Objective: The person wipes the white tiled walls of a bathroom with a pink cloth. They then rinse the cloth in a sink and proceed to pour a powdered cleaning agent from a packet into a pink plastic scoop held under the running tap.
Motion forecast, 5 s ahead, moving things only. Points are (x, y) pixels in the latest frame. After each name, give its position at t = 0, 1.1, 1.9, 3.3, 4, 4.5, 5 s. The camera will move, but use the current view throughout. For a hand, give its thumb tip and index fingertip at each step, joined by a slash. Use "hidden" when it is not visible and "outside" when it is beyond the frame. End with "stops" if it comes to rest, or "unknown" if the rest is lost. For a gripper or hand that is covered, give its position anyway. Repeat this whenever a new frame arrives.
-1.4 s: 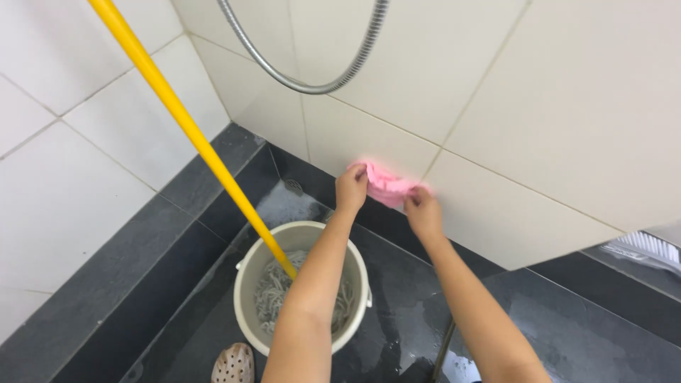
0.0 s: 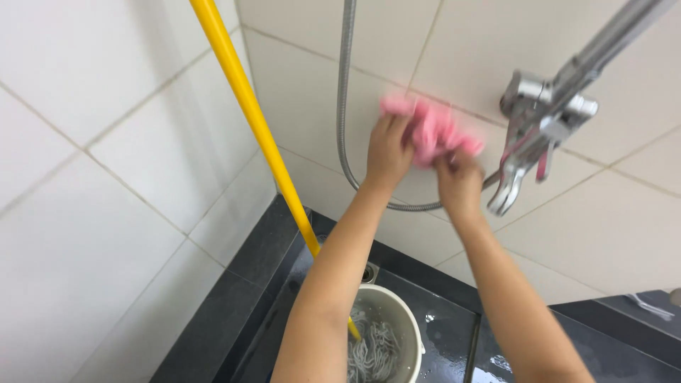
pink cloth: (431, 130) (254, 146) (333, 174) (338, 162) (273, 146) (273, 177) (285, 190)
mop with yellow handle: (271, 154) (271, 154) (271, 154) (356, 122) (243, 247) stops
left hand: (410, 134)/(412, 113) (259, 164)/(250, 145) (328, 190)/(327, 180) (315, 155)/(327, 154) (251, 146)/(250, 125) (247, 177)/(242, 155) (260, 182)/(253, 170)
right hand: (439, 155)/(442, 150) (277, 176)/(271, 167) (342, 204)/(340, 196) (341, 192)/(337, 192) (296, 168)/(289, 152) (296, 193)/(291, 182) (308, 203)/(312, 191)

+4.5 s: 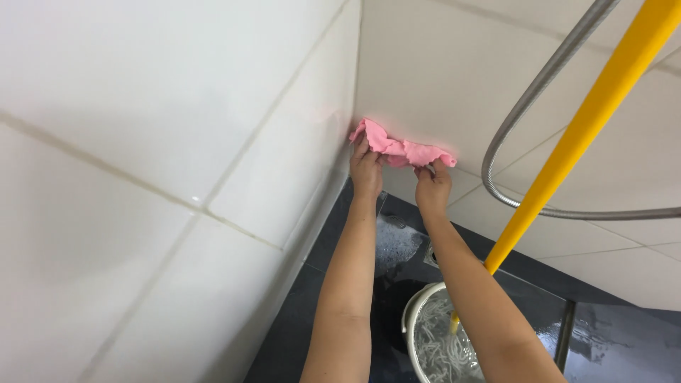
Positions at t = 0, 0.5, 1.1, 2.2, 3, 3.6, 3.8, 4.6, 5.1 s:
pink cloth: (402, 150) (394, 160) (365, 133) (264, 264) (391, 354) outside outside outside outside
left hand: (378, 148)/(373, 126) (372, 151)/(362, 139) (350, 144)/(346, 128) (234, 338)/(202, 327) (357, 376)/(340, 351) outside outside outside outside
right hand: (424, 166)/(419, 156) (415, 175)/(419, 163) (375, 149)/(375, 136) (311, 249)/(303, 228) (387, 363)/(389, 347) outside outside outside outside

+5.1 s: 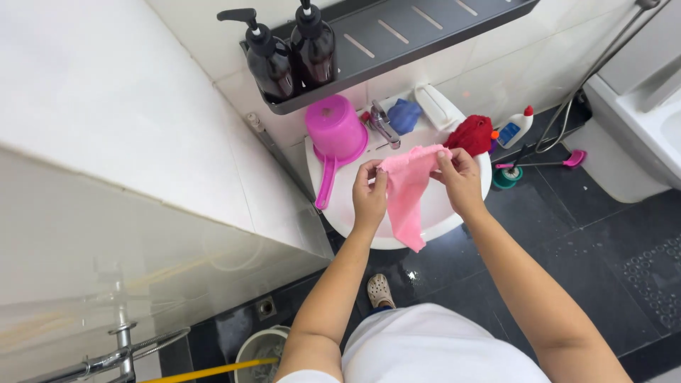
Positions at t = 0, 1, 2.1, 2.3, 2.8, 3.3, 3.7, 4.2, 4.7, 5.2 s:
pink cloth: (408, 189) (406, 171) (393, 169) (400, 168) (393, 169) (393, 171) (396, 171) (398, 169) (392, 177) (404, 160)
chrome faucet lever: (378, 112) (389, 95) stops
left hand: (383, 170)/(382, 162) (401, 145)/(402, 142) (406, 176)/(377, 167) (400, 180)/(384, 176) (393, 159)/(391, 163) (384, 174)/(371, 176) (386, 166)/(382, 159) (377, 161)/(374, 151) (395, 176)/(379, 160) (410, 167)/(398, 153)
right hand: (442, 153)/(438, 158) (404, 101)/(402, 102) (404, 143)/(396, 143) (413, 147)/(402, 147) (401, 155)/(395, 163) (398, 160)/(393, 152) (400, 163)/(393, 144) (415, 165)/(418, 161) (393, 160)/(394, 159) (411, 135)/(398, 148)

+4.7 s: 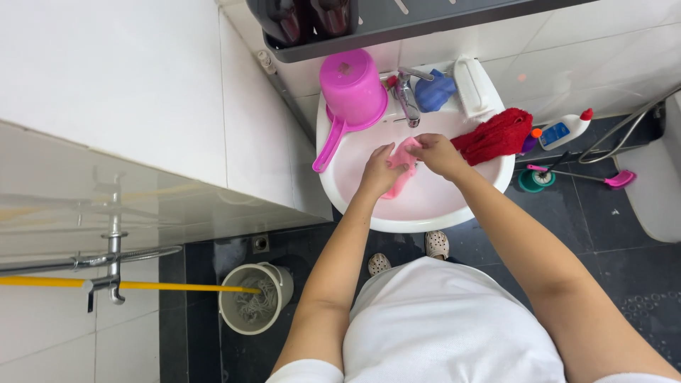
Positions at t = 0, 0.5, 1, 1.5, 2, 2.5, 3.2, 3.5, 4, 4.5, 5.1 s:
pink cloth: (401, 166) (421, 151) (420, 152) (421, 153) (409, 165) (401, 148) (423, 154) (415, 133) (438, 144) (435, 147) (419, 134)
left hand: (405, 166)/(394, 142) (425, 160)/(417, 140) (413, 146)/(412, 152) (418, 154)/(402, 146) (401, 146)/(398, 143) (379, 137)/(376, 131) (417, 141)/(413, 136) (408, 113)/(407, 116) (422, 156)/(411, 145) (419, 151)/(405, 138) (424, 133)/(422, 143)
right hand: (408, 148)/(410, 147) (437, 125)/(419, 135) (430, 132)/(420, 140) (419, 137)/(415, 140) (411, 148)/(413, 143) (433, 141)/(435, 138) (420, 154)/(420, 130) (432, 144)/(427, 144) (445, 129)/(442, 126) (451, 124)/(452, 127) (421, 123)/(414, 127)

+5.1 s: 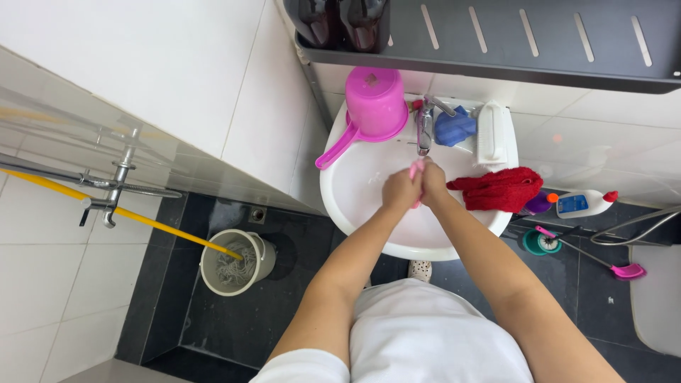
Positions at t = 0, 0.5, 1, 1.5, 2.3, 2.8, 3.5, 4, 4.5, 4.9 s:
pink cloth: (417, 170) (415, 184) (440, 179) (419, 185) (412, 184) (409, 190) (414, 187) (407, 197) (415, 195) (416, 181)
chrome faucet lever: (441, 105) (441, 105) (441, 105) (441, 105) (441, 105) (436, 106) (426, 101) stops
left hand: (419, 170)/(416, 180) (413, 172)/(410, 160) (420, 190)/(412, 175) (421, 178)/(418, 174) (410, 173)/(408, 173) (420, 161)/(426, 158) (418, 172)/(421, 175) (400, 183)/(405, 175) (416, 183)/(417, 176) (408, 200)/(410, 165)
right hand: (422, 160)/(415, 163) (422, 174)/(424, 180) (462, 160)/(452, 160) (442, 165)/(428, 171) (420, 171)/(425, 167) (444, 119)/(444, 107) (429, 177)/(437, 167) (419, 183)/(422, 190) (430, 200)/(440, 189) (423, 181)/(425, 173)

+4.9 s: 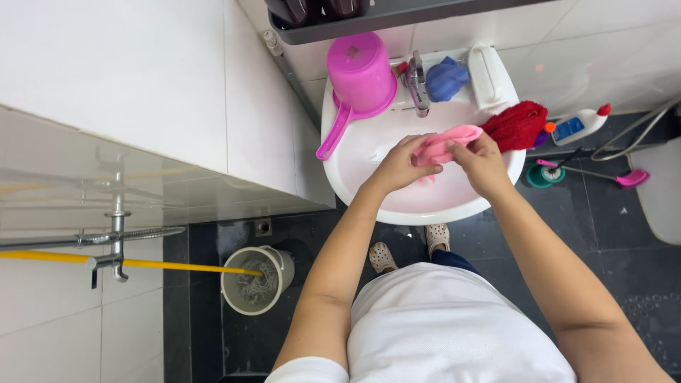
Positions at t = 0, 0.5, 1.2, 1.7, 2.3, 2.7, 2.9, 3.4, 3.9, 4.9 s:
pink cloth: (444, 146) (424, 164) (420, 155) (457, 147) (463, 156) hidden hidden hidden (436, 170) (582, 215)
left hand: (440, 168)/(433, 130) (426, 178)/(424, 156) (423, 141)/(411, 127) (450, 133)/(460, 138) (456, 153)/(461, 159) (450, 159)/(448, 163) (449, 159)/(446, 165) (454, 152)/(450, 154) (416, 151)/(422, 155) (561, 212)/(553, 193)
right hand: (451, 144)/(451, 135) (437, 145)/(424, 153) (435, 141)/(414, 145) (459, 167)/(449, 174) (436, 189)/(428, 185) (428, 184)/(416, 181) (430, 184)/(419, 182) (427, 192)/(417, 191) (456, 160)/(448, 152) (613, 196)/(616, 187)

